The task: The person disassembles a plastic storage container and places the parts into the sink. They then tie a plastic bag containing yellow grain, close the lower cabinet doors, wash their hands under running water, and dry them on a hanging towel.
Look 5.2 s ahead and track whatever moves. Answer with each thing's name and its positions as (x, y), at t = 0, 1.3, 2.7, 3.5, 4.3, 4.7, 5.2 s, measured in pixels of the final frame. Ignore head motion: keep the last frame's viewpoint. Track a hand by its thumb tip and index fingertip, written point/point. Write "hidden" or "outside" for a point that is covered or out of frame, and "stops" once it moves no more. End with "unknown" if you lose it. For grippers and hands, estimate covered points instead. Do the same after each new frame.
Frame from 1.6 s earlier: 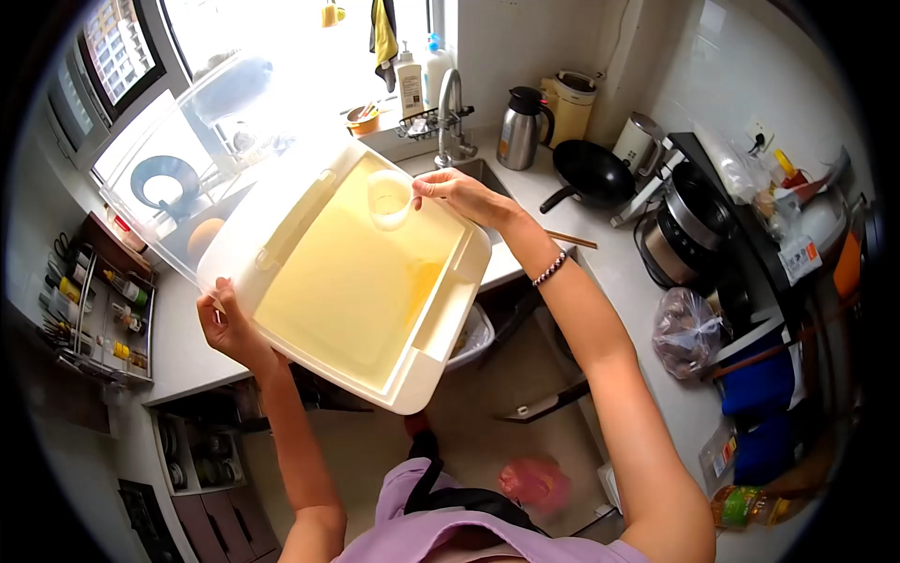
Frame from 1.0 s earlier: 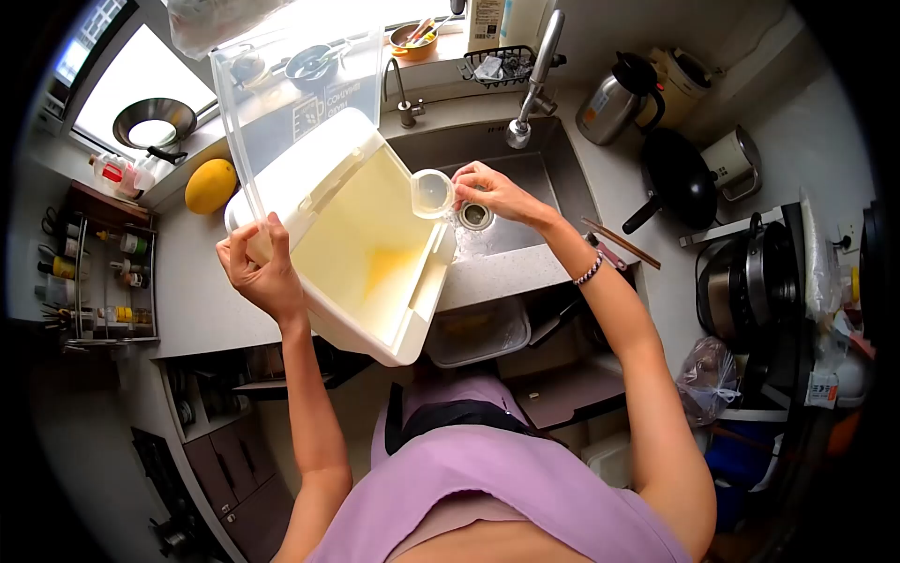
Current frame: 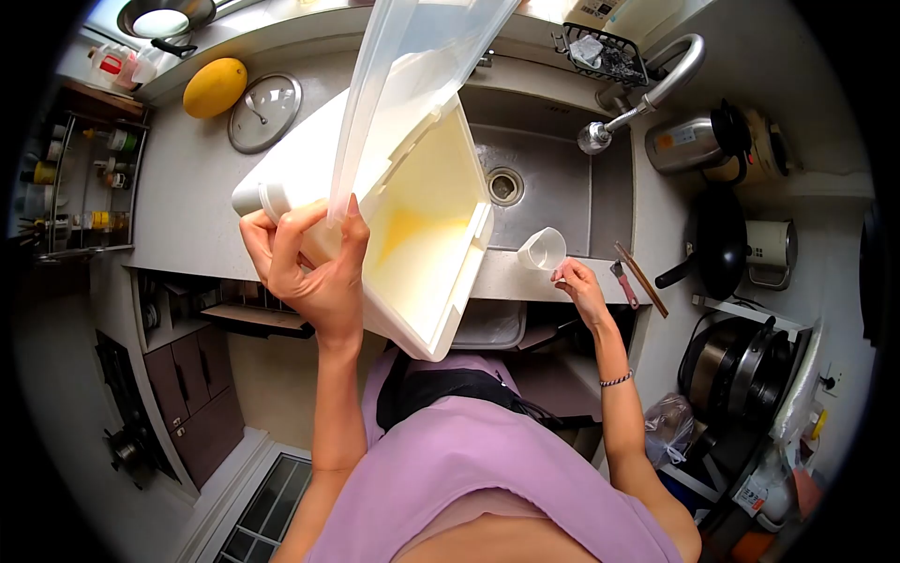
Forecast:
white plastic grain bin: (373, 225) (358, 216) (342, 235) (368, 198) (274, 189) (277, 202) (269, 213)
white container lid with clear flap: (394, 169) (301, 161) (343, 174) (357, 140) (257, 152) (258, 166) (251, 175)
small clear measuring cup: (541, 251) (540, 278) hidden hidden (530, 280) stops
metal mesh strainer: hidden hidden (207, 201) (277, 172) (225, 192) stops
left hand: (347, 202)/(328, 213) (224, 219)/(224, 225) (199, 215)/(193, 190) (293, 206)/(299, 202) (245, 266)/(260, 257) (260, 267)/(267, 271) (242, 259)/(256, 256)
right hand: (564, 263)/(558, 278) (558, 288)/(554, 299) (474, 308)/(414, 264) (475, 295)/(414, 238) (304, 257)/(279, 201) (296, 270)/(285, 211) (277, 261)/(269, 210)

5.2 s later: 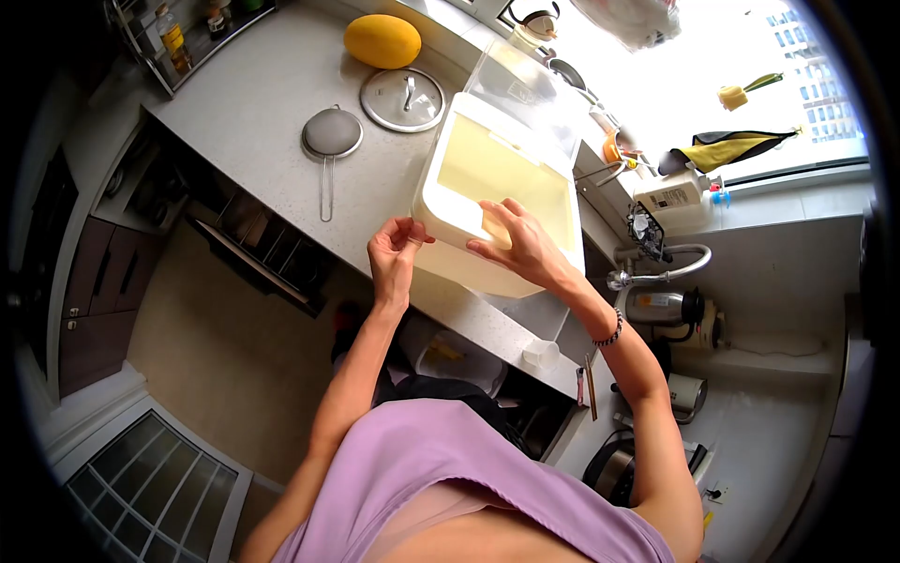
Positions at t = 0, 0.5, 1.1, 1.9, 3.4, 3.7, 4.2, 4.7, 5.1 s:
white plastic grain bin: (492, 211) (515, 201) (521, 199) (518, 211) (513, 220) (539, 223) (547, 230) (543, 221) (565, 215)
white container lid with clear flap: (503, 176) (521, 167) (529, 166) (530, 184) (548, 235) (576, 252) (583, 262) (580, 247) (592, 249)
left hand: (422, 220)/(424, 226) (458, 226)/(445, 213) (468, 233)/(448, 216) (449, 267)/(430, 253) (484, 264)/(477, 253) (541, 274)/(536, 261) (545, 280)/(543, 265) (538, 280)/(536, 267) (535, 254)/(528, 260)
right hand: (475, 249)/(484, 206) (500, 243)/(511, 215) (496, 244)/(493, 191) (477, 262)/(482, 199) (514, 268)/(541, 213) (550, 275)/(560, 246) (563, 262)/(567, 250) (568, 263)/(569, 246) (556, 265)/(558, 249)

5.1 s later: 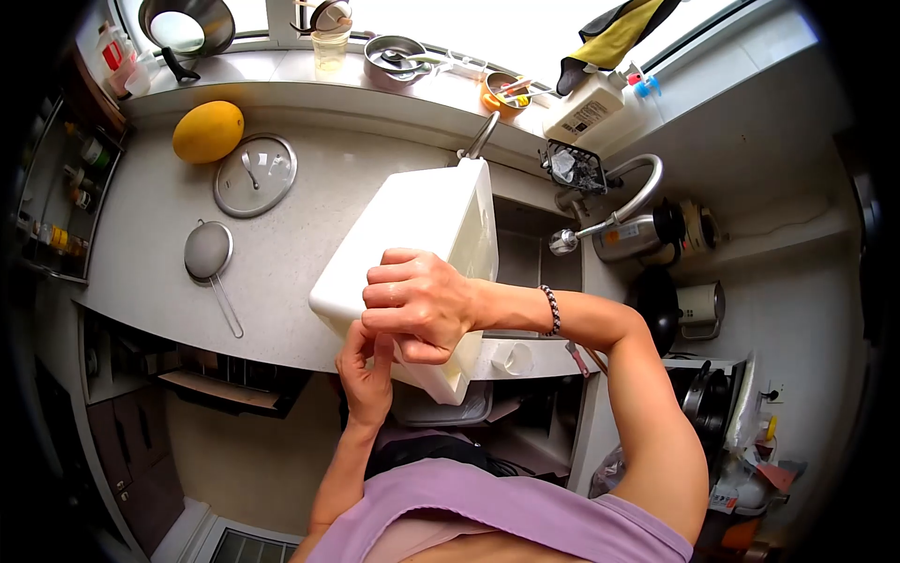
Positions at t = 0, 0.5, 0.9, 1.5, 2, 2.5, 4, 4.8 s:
white plastic grain bin: (401, 260) (402, 265) (382, 282) (347, 297) (383, 306) (459, 349) (345, 330) (333, 317)
white container lid with clear flap: (457, 281) (441, 282) (383, 278) (333, 313) (383, 302) (502, 308) (407, 319) (406, 304)
left hand: (383, 329)/(386, 332) (338, 318)/(343, 334) (233, 331)/(238, 307) (226, 320)/(240, 315) (223, 293)/(237, 281) (449, 247)/(447, 274) (362, 139)/(352, 177) (390, 292)/(383, 251)
right hand: (407, 337)/(398, 319) (398, 296)/(392, 252) (479, 214)/(475, 202) (465, 293)/(451, 254) (475, 259)/(470, 240) (487, 345)/(511, 315) (399, 307)/(403, 220) (404, 276)/(385, 270)

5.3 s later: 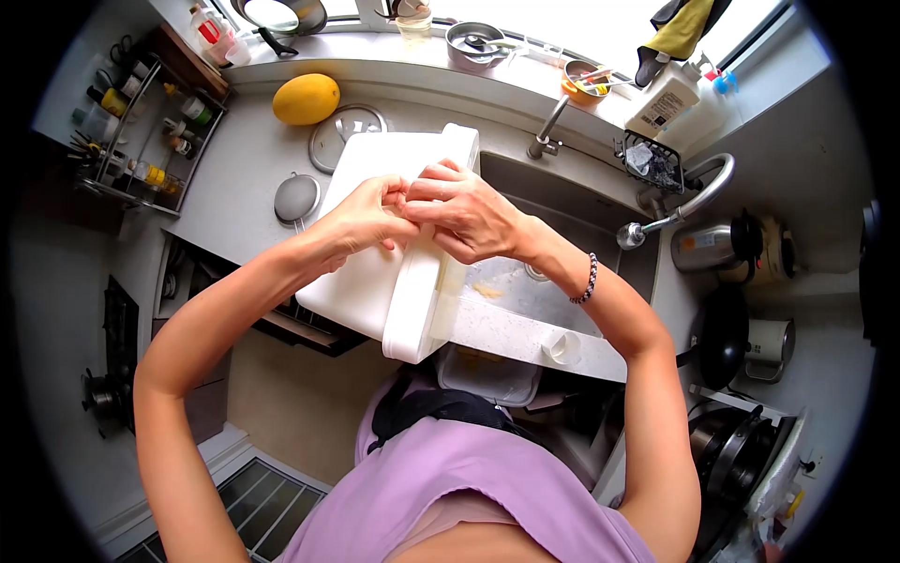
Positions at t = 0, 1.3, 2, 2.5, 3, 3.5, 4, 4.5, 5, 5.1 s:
white plastic grain bin: (373, 246) (364, 253) (378, 238) (396, 212) (410, 206) (432, 200) (456, 212) (445, 224) (442, 206) (439, 211)
white container lid with clear flap: (433, 246) (424, 255) (447, 242) (461, 223) (472, 216) (490, 224) (555, 207) (590, 223) (630, 270) (636, 278)
left hand: (414, 233)/(422, 204) (419, 234)/(420, 204) (437, 225)/(428, 189) (406, 236)/(435, 230) (429, 248)/(442, 252) (444, 244)/(470, 252) (465, 272)/(471, 263) (414, 236)/(426, 224) (399, 189)/(428, 175) (395, 193)/(422, 182)
right hand: (434, 230)/(414, 224) (413, 367)/(400, 323) (440, 364)/(432, 321) (442, 367)/(433, 325) (436, 367)/(440, 334) (500, 353)/(496, 336) (563, 318)/(570, 296) (583, 280)/(602, 274) (620, 247)/(632, 249) (627, 250)/(637, 250)

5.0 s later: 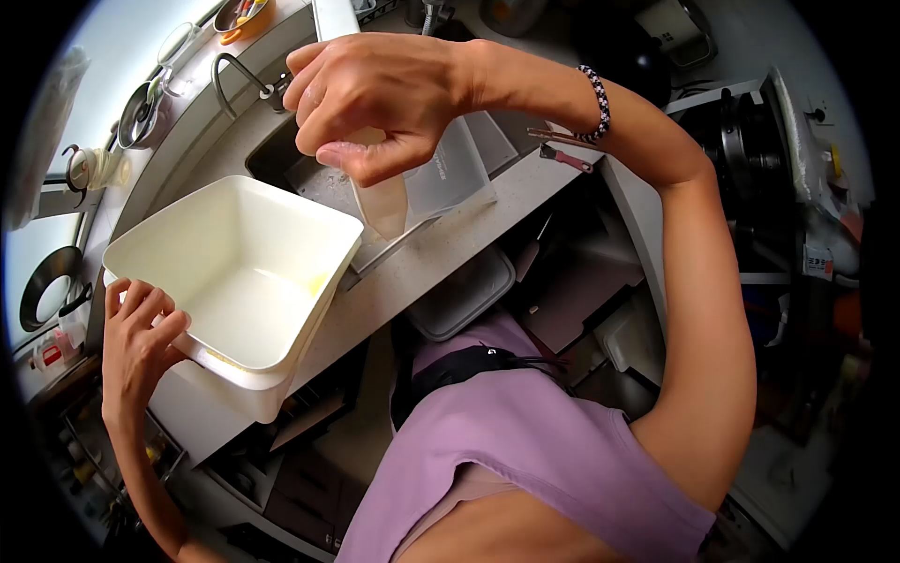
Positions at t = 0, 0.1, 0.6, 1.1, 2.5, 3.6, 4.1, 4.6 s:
white plastic grain bin: (236, 281) (236, 291) (233, 340) (261, 339) (241, 383) (241, 383) (241, 383) (267, 336)
white container lid with clear flap: (394, 155) (401, 157) (382, 129) (358, 125) (437, 269) (379, 168) (371, 184) (371, 184)
left hand: (185, 348)/(175, 325) (186, 357)/(178, 339) (216, 435)/(216, 440) (313, 432)/(303, 421) (322, 412)/(364, 311) (274, 354)/(264, 332) (274, 396)/(217, 365) (282, 431)/(286, 423)
right hand: (348, 153)/(368, 131) (336, 165)/(368, 129) (298, 139)/(364, 79) (276, 83)/(323, 47) (619, 280)/(553, 249) (418, 211)/(439, 190) (441, 230)/(439, 220) (458, 281)/(455, 276)

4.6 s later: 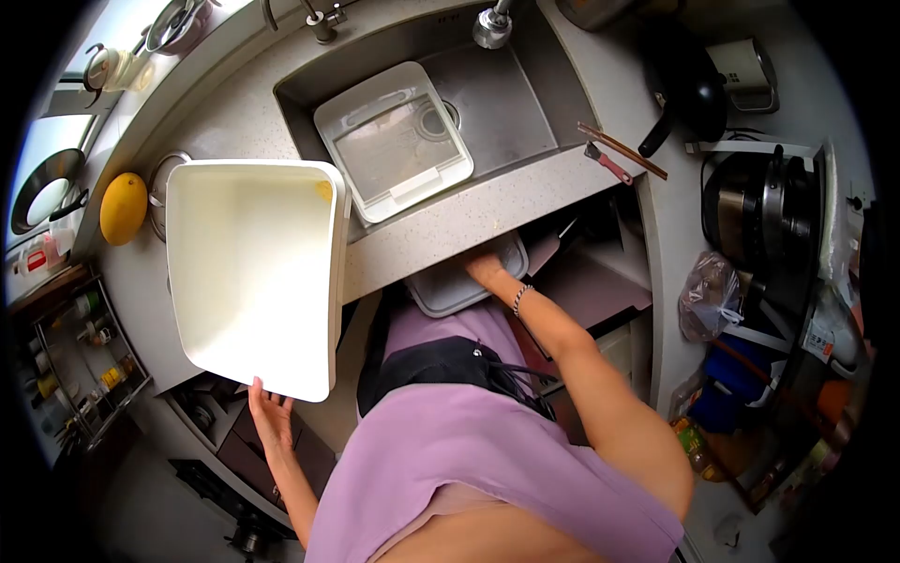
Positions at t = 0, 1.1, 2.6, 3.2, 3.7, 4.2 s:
small clear measuring cup: hidden hidden (302, 111) hidden hidden (353, 102)
left hand: (252, 380)/(258, 370) (146, 459)/(126, 466) unknown
right hand: (468, 259)/(466, 254) (443, 200)/(441, 197) (315, 123)/(323, 118) (318, 96)/(327, 95) (324, 101)/(339, 96) (363, 124)/(377, 123)

